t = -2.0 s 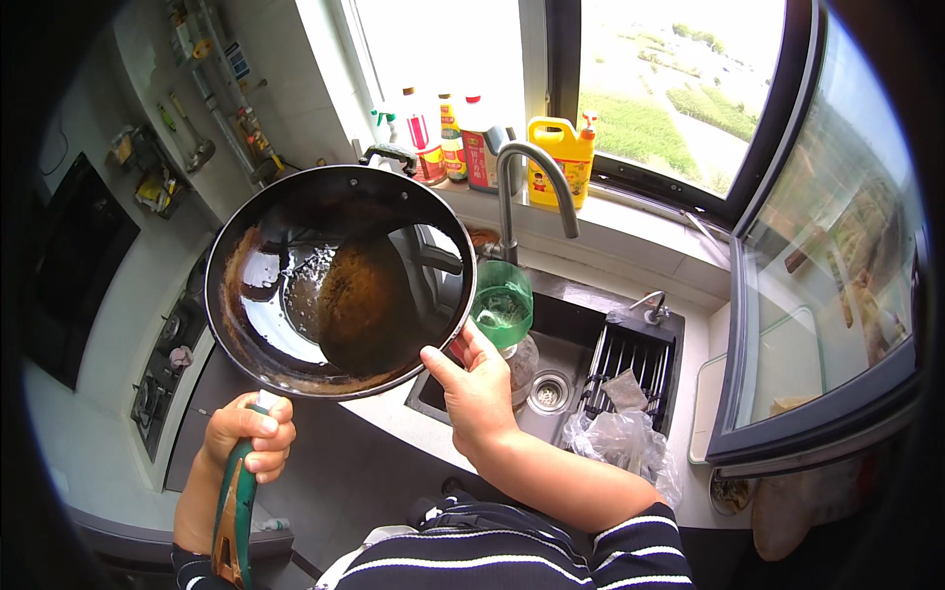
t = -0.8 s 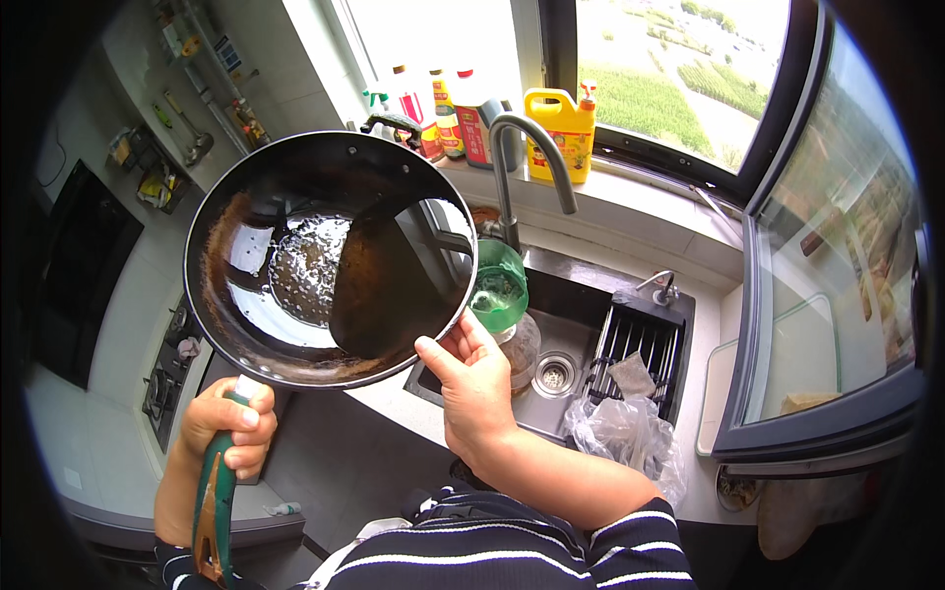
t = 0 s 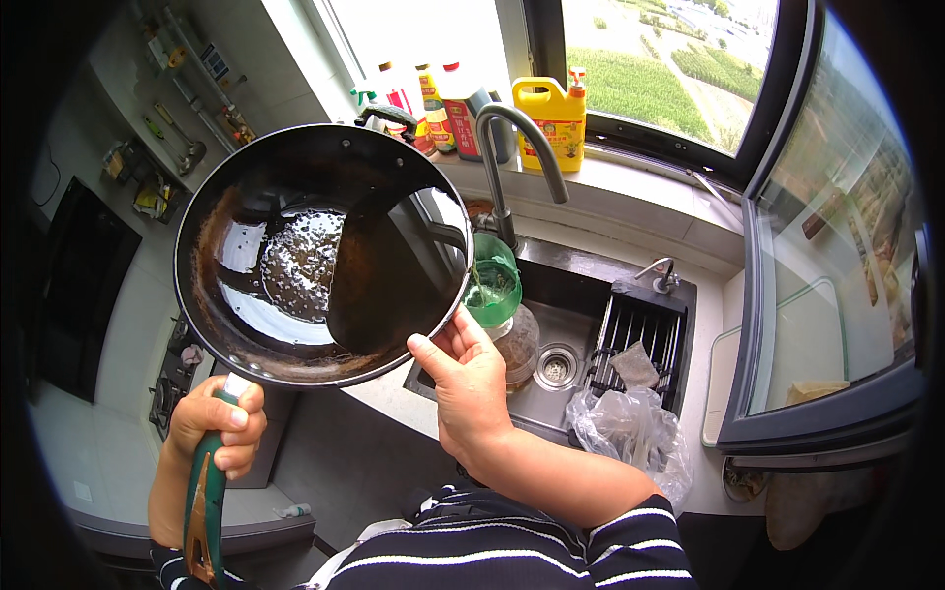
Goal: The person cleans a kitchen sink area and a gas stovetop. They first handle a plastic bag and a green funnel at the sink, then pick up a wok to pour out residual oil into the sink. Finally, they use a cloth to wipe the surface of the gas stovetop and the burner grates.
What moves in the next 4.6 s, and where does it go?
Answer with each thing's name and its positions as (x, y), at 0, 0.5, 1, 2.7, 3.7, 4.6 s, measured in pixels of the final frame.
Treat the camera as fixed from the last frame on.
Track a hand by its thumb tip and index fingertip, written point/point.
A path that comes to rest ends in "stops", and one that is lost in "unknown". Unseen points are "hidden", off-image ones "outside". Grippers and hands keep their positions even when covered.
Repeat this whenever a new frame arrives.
black wok with green handle: (323, 260) (328, 257) (333, 253) (346, 249) (339, 253) (331, 255)
right hand: (416, 338)/(430, 296) (419, 338)/(437, 293) (420, 335)/(441, 292) (429, 332)/(450, 286) (424, 336)/(444, 291) (414, 343)/(434, 296)

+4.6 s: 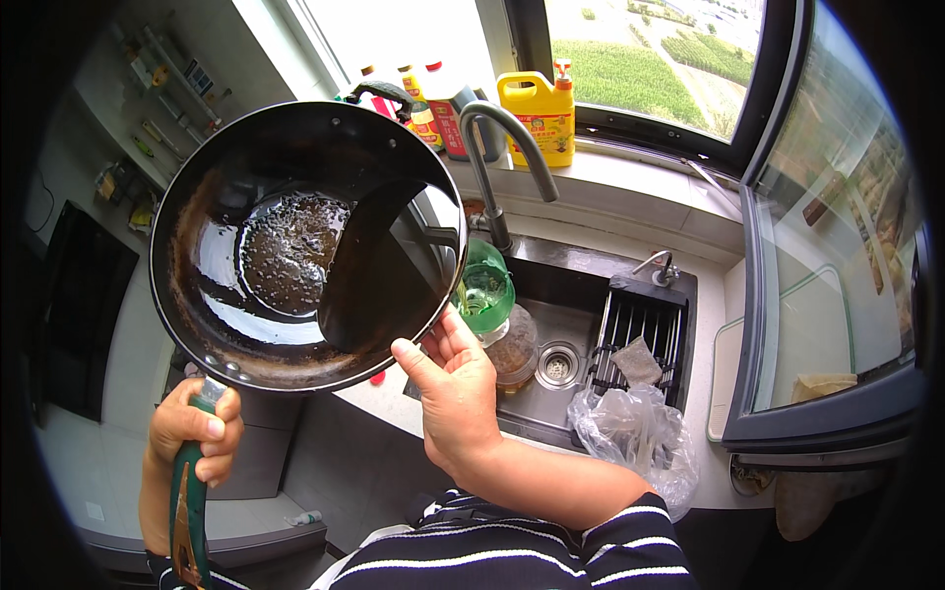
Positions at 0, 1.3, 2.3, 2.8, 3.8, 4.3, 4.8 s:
black wok with green handle: (307, 251) (306, 249) (308, 248) (305, 249) (286, 250) (284, 252) (276, 250)
left hand: (214, 425)/(213, 418) (213, 423)/(216, 413) (216, 420)/(218, 411) (222, 422)/(225, 412) (231, 426)/(232, 413) (229, 425)/(232, 412) (236, 426)/(226, 421)

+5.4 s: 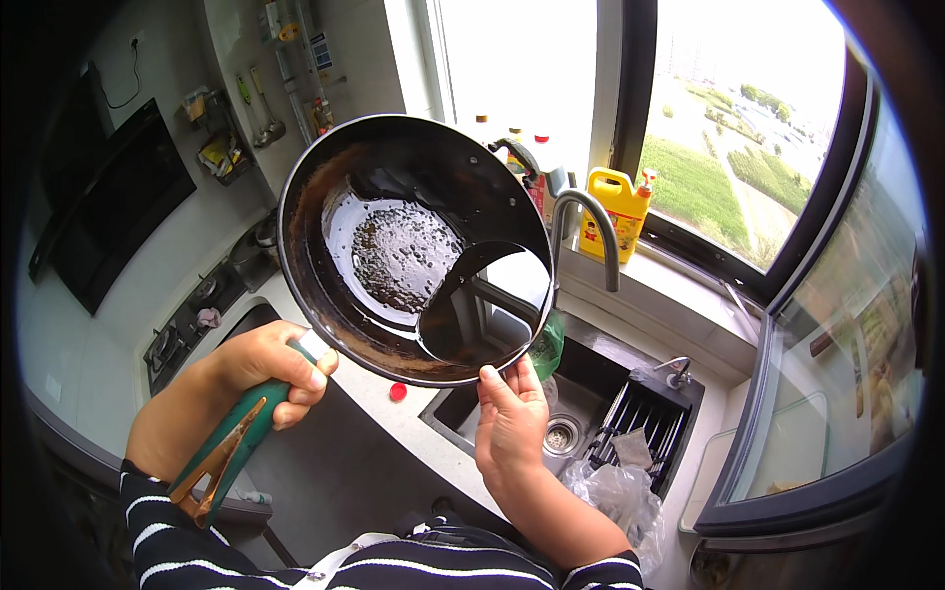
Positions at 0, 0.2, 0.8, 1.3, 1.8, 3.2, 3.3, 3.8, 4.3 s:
left hand: (317, 385)/(316, 373) (310, 383)/(312, 371) (305, 383)/(308, 372) (301, 383)/(305, 373) stops

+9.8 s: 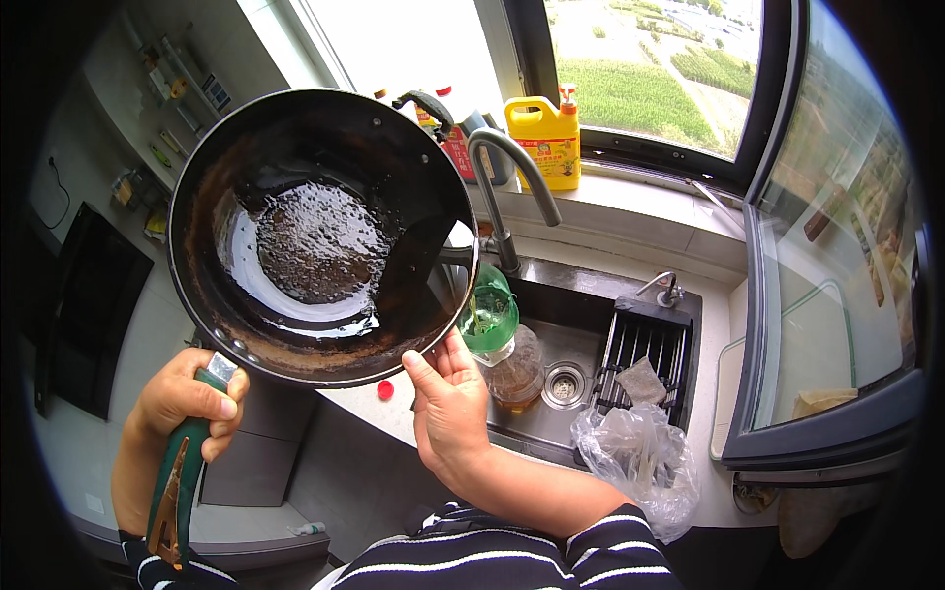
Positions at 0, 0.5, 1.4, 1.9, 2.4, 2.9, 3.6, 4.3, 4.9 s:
black wok with green handle: (323, 240) (321, 240) (327, 234) (326, 234) (324, 233) (323, 232) (322, 229) (316, 219) (321, 203)

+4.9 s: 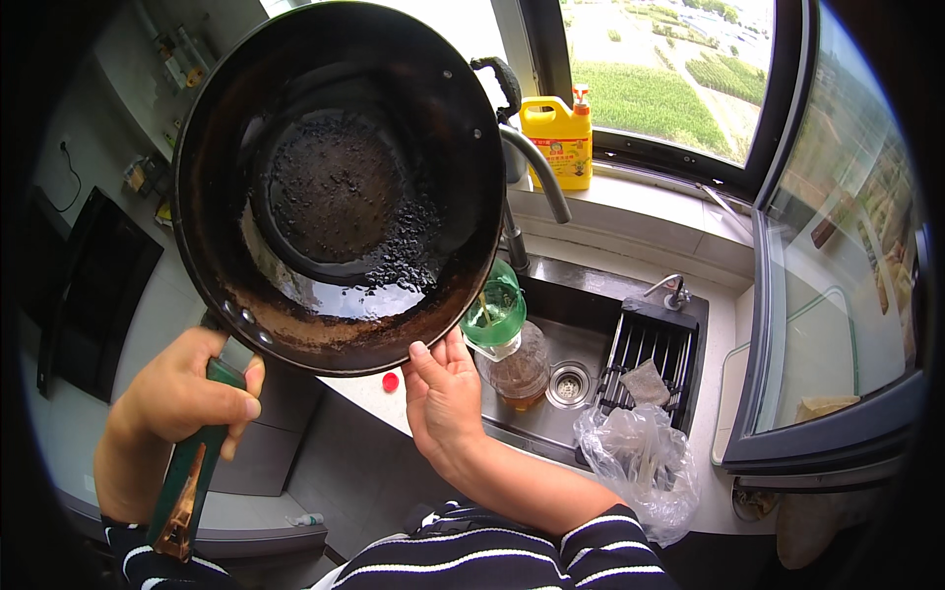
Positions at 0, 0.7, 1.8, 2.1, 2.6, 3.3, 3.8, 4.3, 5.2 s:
black wok with green handle: (338, 190) (340, 180) (347, 170) (347, 169) (348, 170) (352, 168) (365, 166) (382, 165) (378, 170)
left hand: (250, 410)/(242, 401) (255, 410)/(245, 396) (269, 406)/(259, 395) (271, 404)/(262, 393) (272, 412)/(261, 403) (273, 413)/(262, 403) (277, 418)/(267, 402) (282, 416)/(274, 403) (282, 415)/(277, 401)
right hand: (411, 345)/(432, 305) (407, 339)/(426, 302) (405, 329)/(423, 292) (406, 328)/(422, 291) (405, 327)/(419, 289) (406, 327)/(420, 289) (405, 327)/(418, 291) (407, 328)/(421, 296) (409, 331)/(423, 297)

